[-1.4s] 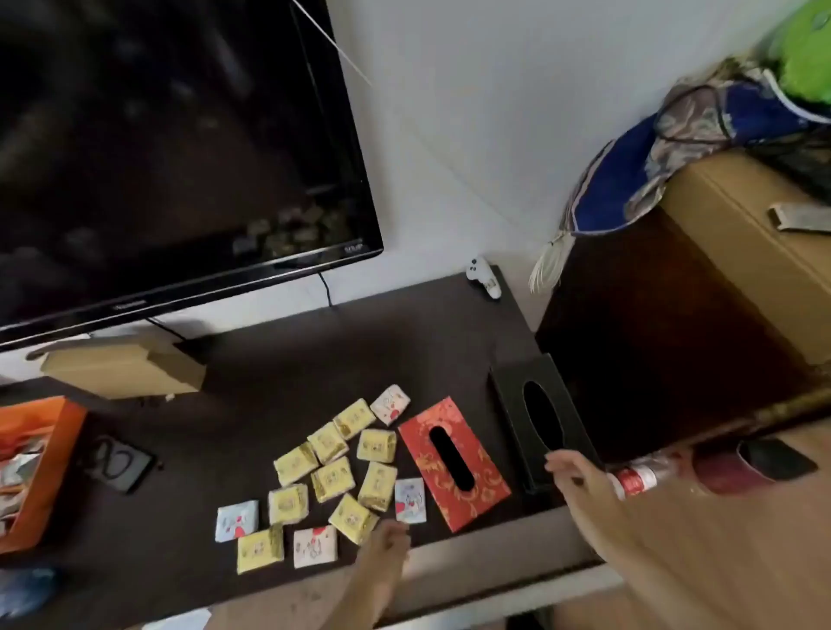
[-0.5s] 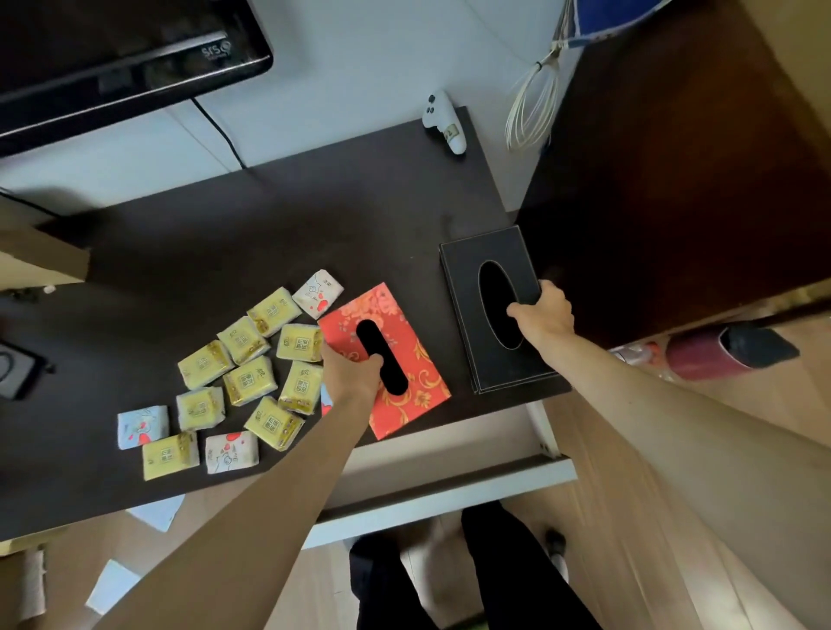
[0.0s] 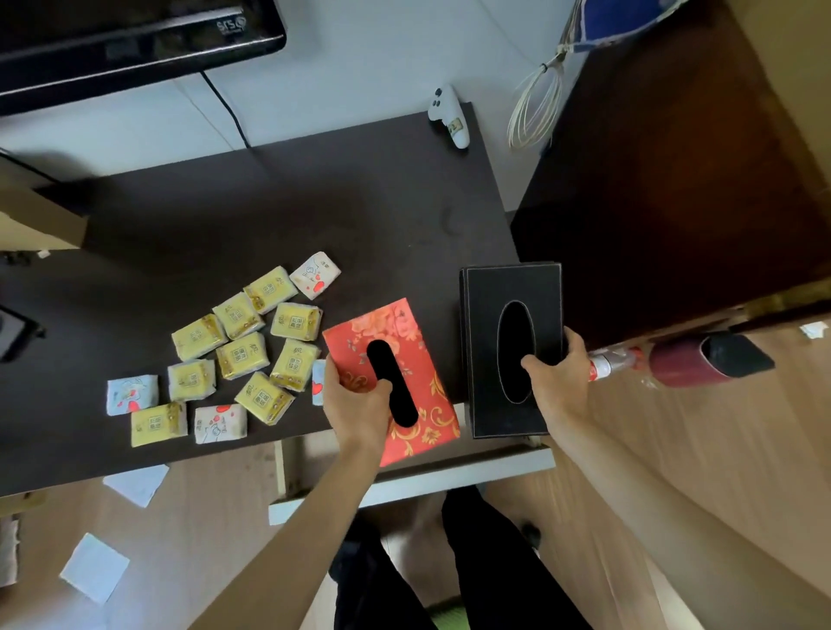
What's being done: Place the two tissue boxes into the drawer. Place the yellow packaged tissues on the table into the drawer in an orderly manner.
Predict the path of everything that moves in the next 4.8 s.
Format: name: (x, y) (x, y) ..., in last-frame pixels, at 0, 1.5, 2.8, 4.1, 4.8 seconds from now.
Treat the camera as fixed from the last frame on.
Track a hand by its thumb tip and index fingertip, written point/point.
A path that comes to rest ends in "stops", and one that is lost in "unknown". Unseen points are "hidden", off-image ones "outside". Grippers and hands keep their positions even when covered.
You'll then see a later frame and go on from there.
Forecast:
red floral tissue box: (392, 382) (423, 519) (426, 519) (423, 502) (423, 502)
black tissue box: (514, 349) (494, 491) (499, 490) (450, 483) (450, 483)
left hand: (385, 384)/(351, 353) (413, 521)/(389, 484) (413, 476)/(401, 451) (348, 464)/(349, 458) (284, 408)/(264, 380)
right hand: (524, 357)/(552, 326) (506, 498)/(523, 476) (508, 456)/(495, 411) (348, 392)/(339, 388) (283, 404)/(294, 338)

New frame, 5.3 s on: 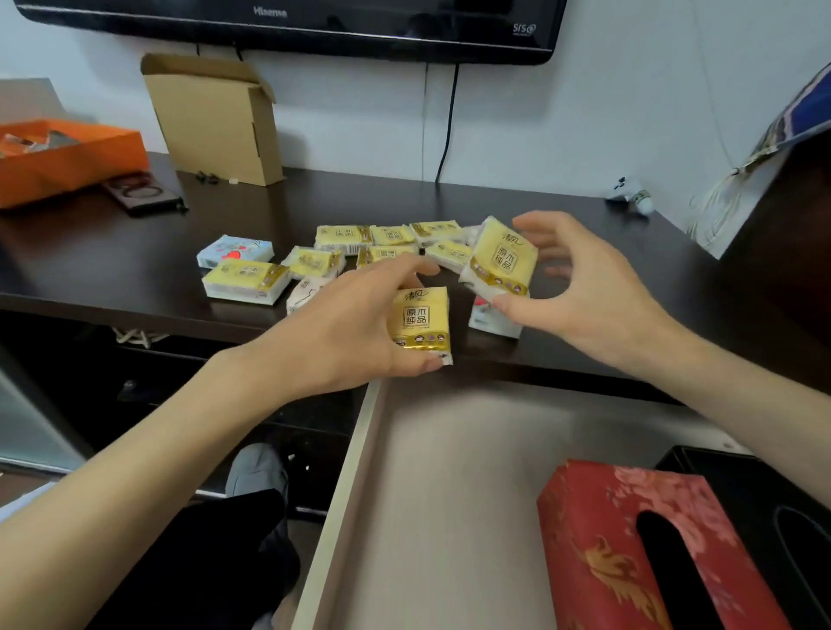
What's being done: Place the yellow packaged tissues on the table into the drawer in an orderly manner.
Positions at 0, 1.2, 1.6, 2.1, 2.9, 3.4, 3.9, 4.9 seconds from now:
yellow tissue pack: (419, 323) (440, 468) (440, 461) stops
yellow tissue pack: (500, 261) (490, 475) (490, 466) stops
yellow tissue pack: (386, 256) (386, 256) (386, 256) (386, 256) (447, 283) (441, 264) (459, 419) (447, 556)
yellow tissue pack: (449, 255) (449, 255) (449, 255) (449, 255) (531, 275) (539, 280) (561, 373) (512, 559)
left hand: (446, 364)/(443, 271) (428, 497)/(443, 453) (437, 491)/(447, 446) (413, 278)/(412, 287) (449, 264)/(443, 256) (462, 284)/(444, 230) (473, 469)/(491, 364) (467, 625)/(465, 515)
right hand: (492, 306)/(502, 228) (497, 519)/(490, 470) (490, 497)/(479, 454) (487, 292)/(484, 304) (555, 281)/(538, 282) (536, 300)/(534, 276) (560, 407)/(540, 329) (496, 597)/(486, 516)

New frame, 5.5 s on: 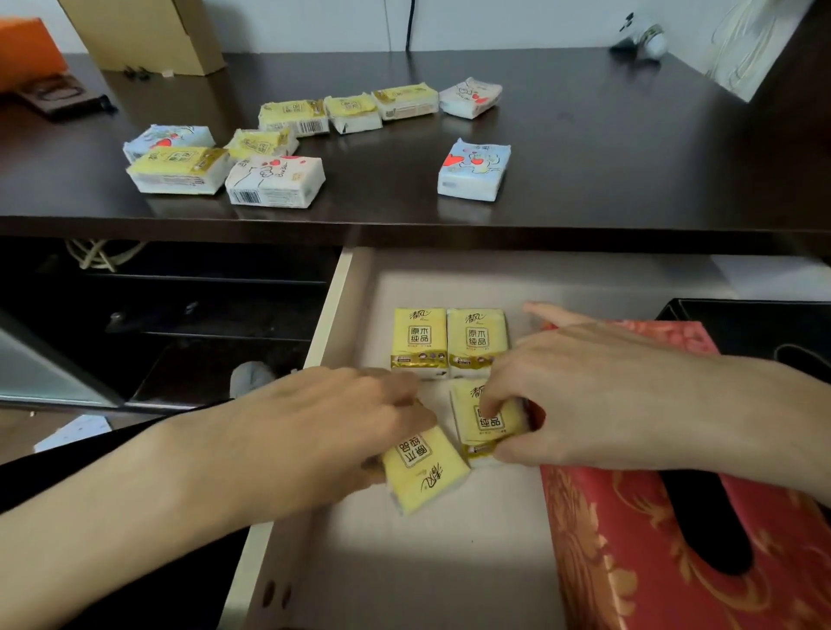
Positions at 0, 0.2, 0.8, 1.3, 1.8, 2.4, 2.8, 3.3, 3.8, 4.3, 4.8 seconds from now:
yellow tissue pack: (422, 462) (423, 476) (402, 445) (417, 416) (420, 416) (424, 403) stops
yellow tissue pack: (486, 416) (489, 416) (497, 431) (478, 418) (488, 416) (486, 406) stops
yellow tissue pack: (353, 112) (353, 112) (353, 112) (353, 112) (353, 112) (353, 112) (353, 112) (363, 110) (374, 78) (446, 150) (512, 187)
yellow tissue pack: (406, 100) (406, 100) (406, 100) (406, 100) (406, 100) (406, 100) (406, 100) (398, 100) (425, 56) (587, 106) (606, 175)
left hand: (402, 472)/(425, 436) (411, 508)/(394, 457) (428, 449)/(381, 416) (413, 468)/(412, 400) (425, 434)/(428, 337) (442, 385)/(438, 328) (347, 92)/(353, 113) (362, 129)/(352, 93) (382, 105)/(361, 58) (455, 183)/(452, 133) (520, 221)/(510, 164)
right hand: (475, 441)/(484, 412) (482, 445)/(505, 424) (476, 439)/(475, 390) (477, 461)/(471, 402) (485, 448)/(480, 357) (451, 415)/(468, 346) (424, 102)/(409, 109) (411, 104)/(398, 62) (424, 83)/(431, 26) (594, 151)/(561, 104) (595, 201)/(596, 127)

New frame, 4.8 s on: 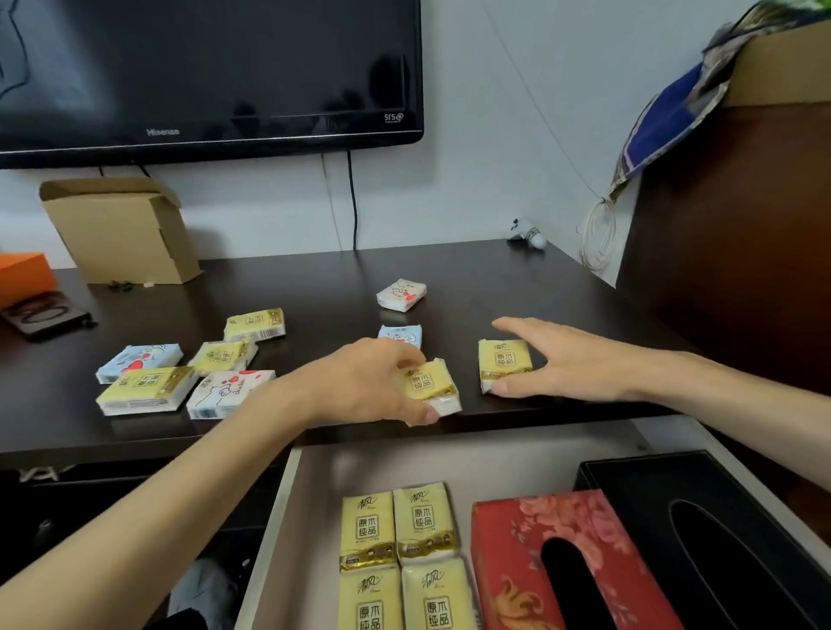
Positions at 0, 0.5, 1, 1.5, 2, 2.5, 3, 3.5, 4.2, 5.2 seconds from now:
yellow tissue pack: (430, 386) (385, 470) outside outside outside stops
yellow tissue pack: (504, 364) (454, 435) outside outside outside outside outside stops
yellow tissue pack: (147, 390) (147, 390) (147, 390) (147, 390) (147, 390) (147, 390) (147, 390) (147, 390) hidden (164, 389)
yellow tissue pack: (255, 325) (255, 325) (255, 325) (255, 325) (255, 325) (255, 325) (255, 325) (255, 325) (255, 325) (282, 341)
left hand: (438, 417)/(429, 362) (393, 514)/(401, 425) outside outside outside outside/(371, 619) outside/(381, 612) (381, 623)/(373, 556) (145, 394)/(164, 394) (168, 404)/(146, 377)
right hand: (497, 389)/(491, 325) (449, 488)/(424, 403) outside outside outside outside outside (457, 531)/(456, 551) (316, 381)/(293, 394) (262, 342)/(297, 339)

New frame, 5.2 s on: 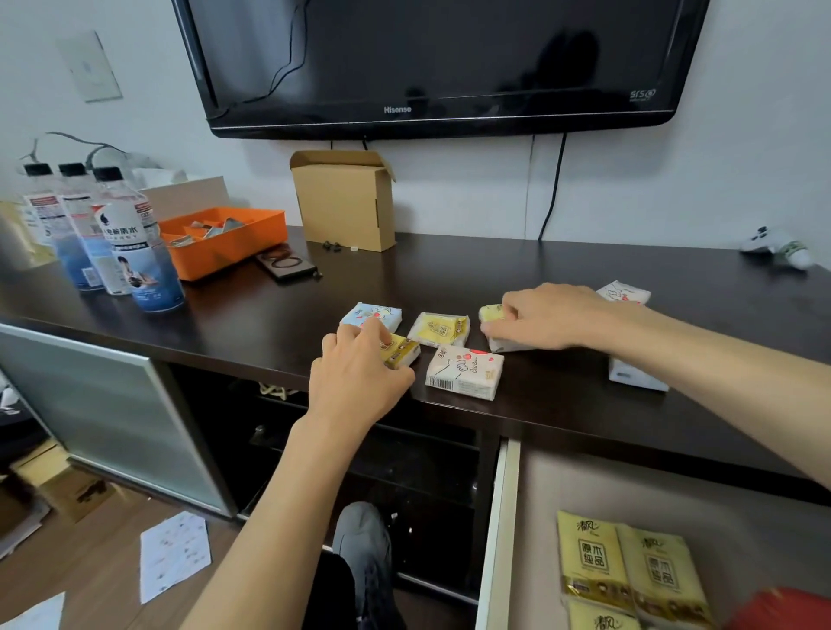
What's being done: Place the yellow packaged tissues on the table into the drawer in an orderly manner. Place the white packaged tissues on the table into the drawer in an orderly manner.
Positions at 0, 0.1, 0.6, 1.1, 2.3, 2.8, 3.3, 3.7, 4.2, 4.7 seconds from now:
yellow tissue pack: (396, 349) (396, 350) (393, 332) (607, 519) (607, 548) stops
yellow tissue pack: (501, 326) (508, 329) (533, 315) (729, 479) (679, 567) stops
white cartoon tissue pack: (465, 372) (465, 372) (465, 372) (465, 372) (465, 372) (465, 372) (515, 372) (533, 356) (568, 373) outside
white cartoon tissue pack: (625, 294) (625, 294) (625, 294) (625, 294) (625, 294) (625, 294) (625, 294) (618, 297) (654, 295) outside
left hand: (404, 365)/(386, 336) (402, 364)/(383, 339) (406, 347)/(378, 329) (612, 580)/(614, 505) (617, 603)/(616, 535) (442, 340)/(437, 346) (526, 392)/(507, 353) (545, 379)/(543, 329) (582, 417)/(594, 333) outside/(685, 585)
right hand: (484, 323)/(518, 327) (493, 322)/(516, 329) (514, 342)/(526, 306) (712, 538)/(698, 415) (667, 619)/(633, 479) (563, 341)/(550, 326) (609, 367)/(611, 339) (605, 320)/(637, 290) (653, 325)/(665, 262) outside/(746, 566)

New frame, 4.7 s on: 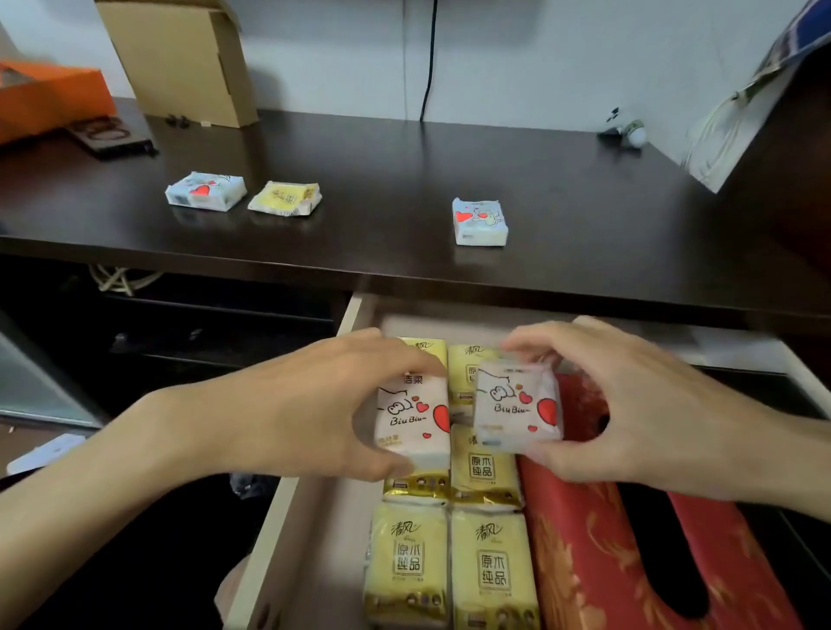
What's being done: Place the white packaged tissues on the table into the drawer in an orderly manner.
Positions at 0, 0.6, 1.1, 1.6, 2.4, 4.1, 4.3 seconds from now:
white cartoon tissue pack: (413, 418) (419, 457) (416, 451) stops
white cartoon tissue pack: (517, 405) (488, 455) (489, 459) (484, 452) stops
light blue cartoon tissue pack: (205, 191) (205, 191) (205, 191) (205, 191) (349, 175) (416, 563) (417, 564)
light blue cartoon tissue pack: (479, 222) (479, 222) (479, 222) (480, 219) (481, 215) (489, 571) (493, 574)
left hand: (417, 477)/(454, 370) (423, 501)/(453, 418) (437, 476)/(451, 401) (239, 176)/(241, 178) (363, 199)/(340, 162) outside/(420, 548) outside/(422, 545)
right hand: (527, 473)/(494, 345) (489, 501)/(481, 442) (475, 425)/(486, 417) (363, 189)/(352, 187) (456, 243)/(472, 185) (492, 591)/(503, 530) (479, 586)/(484, 534)

